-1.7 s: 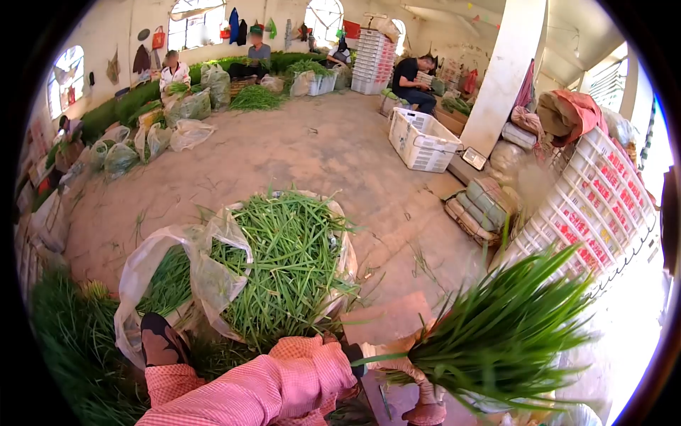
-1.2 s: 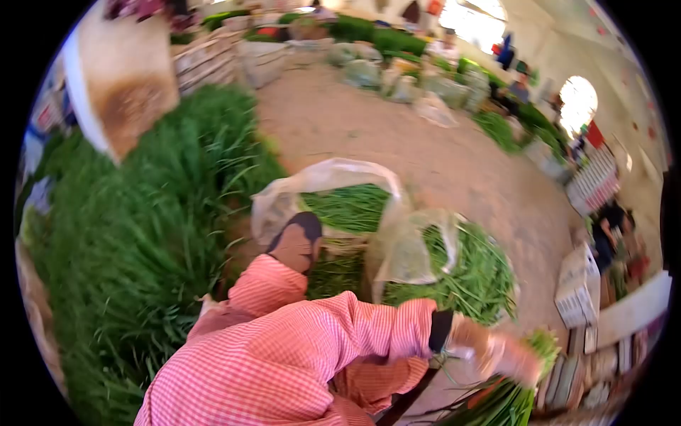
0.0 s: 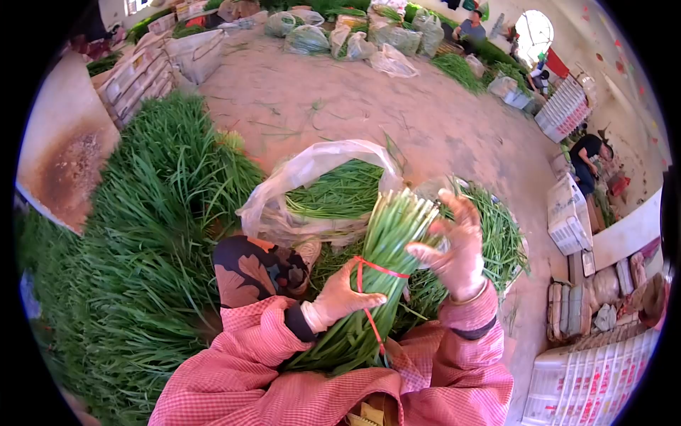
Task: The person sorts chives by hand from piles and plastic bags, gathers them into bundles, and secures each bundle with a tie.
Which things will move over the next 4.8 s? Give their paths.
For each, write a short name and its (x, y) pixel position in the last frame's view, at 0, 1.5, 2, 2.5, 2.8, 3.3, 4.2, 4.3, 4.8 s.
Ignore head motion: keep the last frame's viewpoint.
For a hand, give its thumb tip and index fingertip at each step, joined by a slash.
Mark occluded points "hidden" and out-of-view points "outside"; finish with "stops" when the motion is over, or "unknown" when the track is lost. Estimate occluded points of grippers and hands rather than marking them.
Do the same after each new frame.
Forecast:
chive bundle with red tie: (378, 275) (327, 95) (234, 140) (226, 167) (231, 158) stops
left hand: (382, 299)/(363, 258) (321, 125)/(301, 112) (229, 144)/(217, 140) (220, 192)/(219, 188) (253, 194)/(248, 181) outside (457, 287)/(463, 274) (450, 276)/(455, 264) (439, 261)/(445, 254)
right hand: (421, 239)/(436, 227) (375, 162)/(389, 150) (339, 216)/(341, 205) (335, 255)/(336, 243) (347, 276)/(350, 262) outside outside outside outside

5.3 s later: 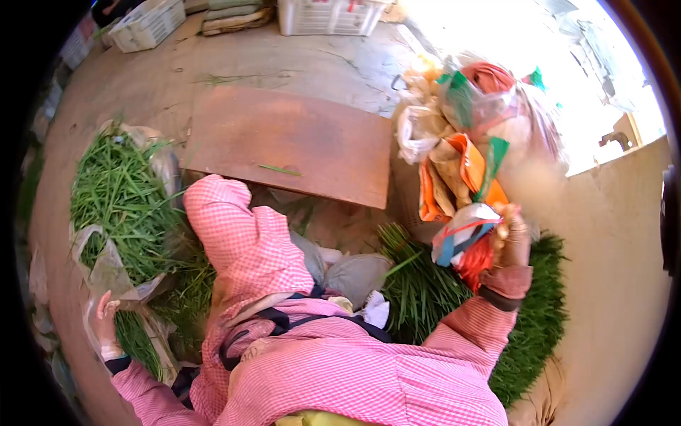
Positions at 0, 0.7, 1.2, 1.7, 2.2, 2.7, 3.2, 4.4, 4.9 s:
untied bunch of chives: hidden hidden hidden hidden (140, 353) (143, 344) (134, 349) stops
red tie strip: (498, 226) (264, 144) hidden hidden hidden hidden hidden hidden hidden
translucent white plastic bag of chives: (136, 339) (136, 339) (136, 339) (140, 348) (138, 375) (137, 372) (137, 378) (114, 386) (117, 388)
left hand: (111, 302)/(107, 289) (131, 376)/(124, 366) (138, 398)/(129, 391) (179, 381)/(170, 380) (161, 396)/(159, 395) (166, 391)/(161, 389) (161, 393)/(160, 392) (115, 407)/(111, 408) (122, 413)/(119, 416)
right hand: (504, 210)/(493, 212) (294, 150)/(291, 153) (107, 232)/(107, 223) (152, 364)/(146, 365) (155, 364)/(154, 370) (164, 367)/(161, 375) (152, 360)/(152, 367) (143, 374)/(141, 376) (147, 371)/(147, 376)

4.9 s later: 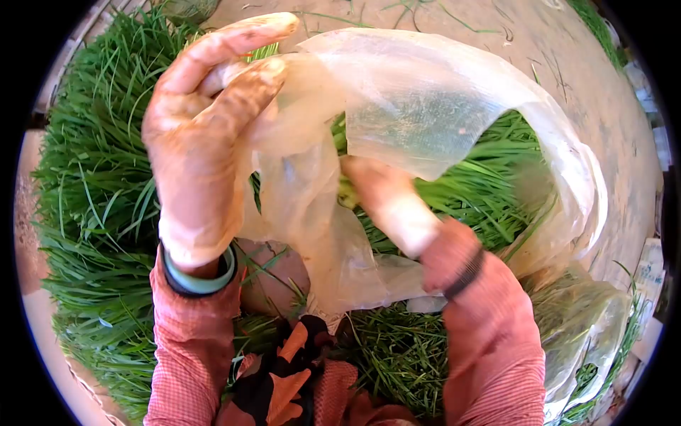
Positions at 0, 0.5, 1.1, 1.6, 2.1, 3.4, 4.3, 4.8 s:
untied bunch of chives: (447, 194) (489, 209) (458, 215) (469, 214) (464, 196) hidden outside outside
translucent white plastic bag of chives: (415, 170) (427, 175) (434, 174) stops
left hand: (263, 72)/(259, 23) (370, 234)/(355, 190) (410, 243)/(415, 227) (398, 203)/(391, 188) (363, 200)/(351, 171) unknown
right hand: (371, 186)/(361, 171) (468, 227)/(470, 202) (424, 225)/(397, 193) (432, 252)/(420, 240) (428, 235)/(428, 200) unknown

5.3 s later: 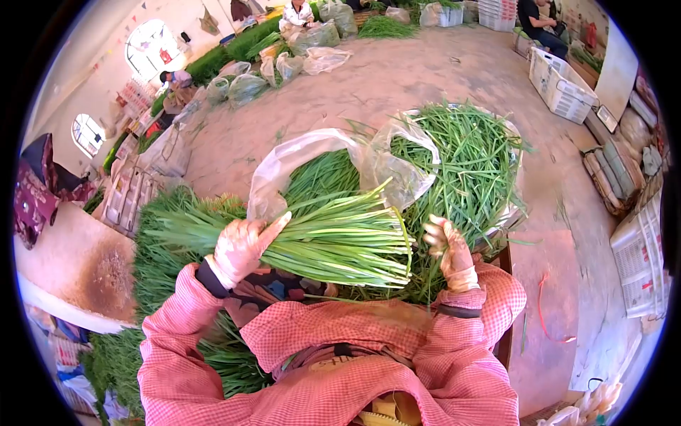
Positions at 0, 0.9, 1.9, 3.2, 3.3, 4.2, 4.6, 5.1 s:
untied bunch of chives: (309, 243) (292, 270) (307, 294) (298, 306) (296, 304) (292, 301) (304, 279) (322, 287)
left hand: (262, 245)/(288, 216) (258, 294)/(270, 255) (303, 336)/(301, 316) (288, 359)/(298, 346) (288, 359)/(297, 346) (291, 351)/(294, 321) (285, 321)/(272, 283) (300, 301)/(305, 270)
right hand: (446, 226)/(430, 214) (398, 219)/(390, 225) (341, 272)/(345, 277) (386, 242)/(380, 241) (397, 235)/(390, 235) (406, 239)/(417, 227) (325, 245)/(302, 248) (324, 242)/(294, 253)

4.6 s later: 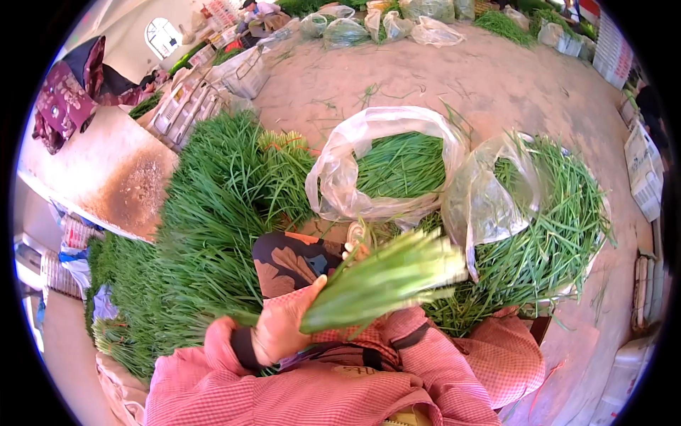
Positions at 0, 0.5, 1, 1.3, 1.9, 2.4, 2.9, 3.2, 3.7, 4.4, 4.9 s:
untied bunch of chives: (362, 290) (373, 295) (380, 299) (385, 286) (370, 292) (355, 298) (355, 299) (360, 305) (367, 307) (361, 306) (372, 305)
left hand: (323, 325)/(324, 280) (345, 306)/(361, 267) (370, 326)/(387, 292) (378, 329)/(393, 300) (355, 312)/(373, 303) (347, 336)/(373, 319) (335, 333)/(365, 314) (350, 344)/(368, 320) (345, 349)/(368, 329) (346, 345)/(366, 326) (354, 346)/(380, 325)
right hand: (395, 253)/(368, 243) (392, 243)/(357, 245) (419, 227)/(405, 216) (390, 259)/(383, 259) (447, 289)/(466, 262) (397, 252)/(391, 244) (399, 295)/(393, 289) (425, 297)/(450, 262) (469, 248)/(472, 251) (465, 286)/(472, 285) (425, 267)/(387, 259)

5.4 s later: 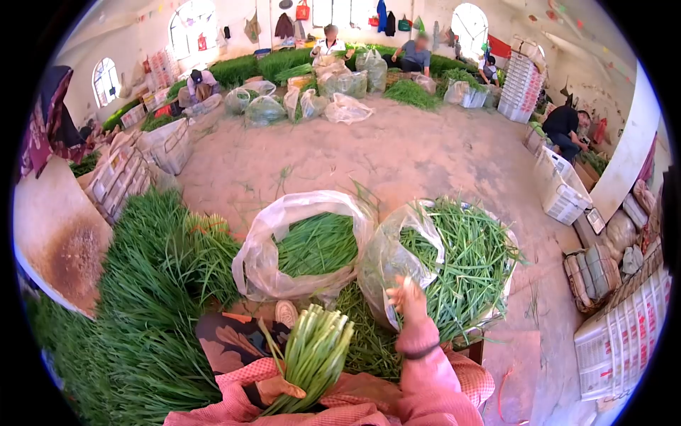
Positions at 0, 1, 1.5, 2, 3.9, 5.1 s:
untied bunch of chives: (312, 362) (302, 355) (303, 361) (311, 346) (382, 343) outside
left hand: (305, 391)/(316, 376) (320, 335)/(335, 313) (317, 351)/(345, 333) (333, 302)/(345, 287) (368, 207)/(379, 197) (460, 306)/(462, 284)
right hand: (400, 282)/(391, 285) (306, 371)/(332, 331) (330, 307)/(310, 275) (334, 295)/(365, 247) (376, 349)/(369, 326) (535, 415)/(535, 411)

